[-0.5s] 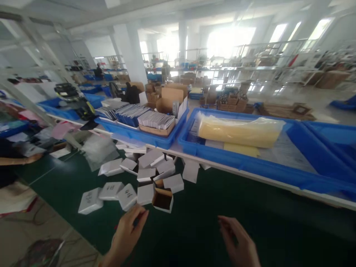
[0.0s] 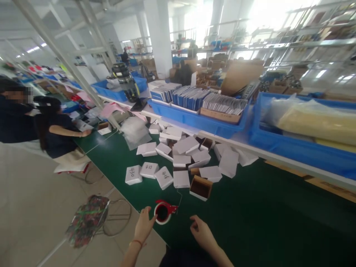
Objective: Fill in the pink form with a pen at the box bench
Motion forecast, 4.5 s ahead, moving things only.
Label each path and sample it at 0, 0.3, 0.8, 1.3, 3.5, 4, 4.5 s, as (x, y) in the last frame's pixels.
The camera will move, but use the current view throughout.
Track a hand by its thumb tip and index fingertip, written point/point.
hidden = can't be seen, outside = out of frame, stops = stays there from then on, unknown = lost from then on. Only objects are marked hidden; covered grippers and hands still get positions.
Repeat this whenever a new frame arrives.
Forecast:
red tape dispenser: (164, 212) (167, 214) (172, 216) stops
white box marked 430: (133, 174) (133, 174) (135, 174) (133, 171) (151, 173) stops
white box marked 416: (164, 177) (164, 177) (163, 176) (161, 183) (143, 164) stops
right hand: (194, 227)/(189, 220) (180, 221)/(179, 222) (161, 186)/(168, 172) (162, 192)/(164, 173) unknown

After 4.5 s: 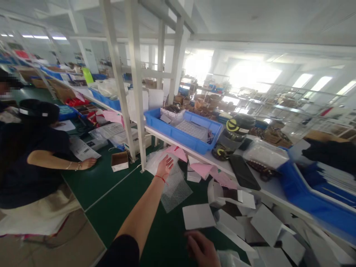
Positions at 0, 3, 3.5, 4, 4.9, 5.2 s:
blue ballpoint pen: hidden hidden hidden outside outside (208, 253)

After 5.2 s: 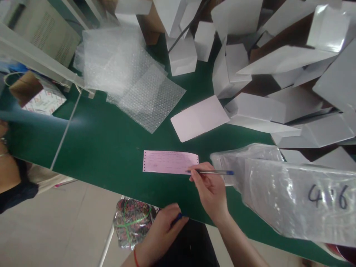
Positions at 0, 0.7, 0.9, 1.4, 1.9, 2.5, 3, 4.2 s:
pink paper form: (171, 162) (165, 168) stops
blue ballpoint pen: (210, 172) (199, 178) (202, 170) (200, 169) (202, 170) (202, 171) (202, 171) (196, 186)
left hand: (185, 210)/(180, 222) (180, 179)/(186, 171) (181, 178)/(188, 170) stops
right hand: (196, 171)/(191, 172) (189, 167)/(187, 165) (190, 163)/(189, 164) (190, 161)/(189, 163) (190, 162)/(189, 164) (191, 162)/(190, 164) (192, 162)/(191, 165) (188, 182)/(183, 180)

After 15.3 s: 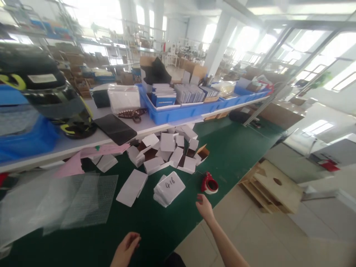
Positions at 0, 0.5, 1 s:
red tape dispenser: (210, 184) (216, 180) (244, 151)
right hand: (198, 201)/(197, 194) (206, 189)/(205, 179) (231, 157)/(230, 155)

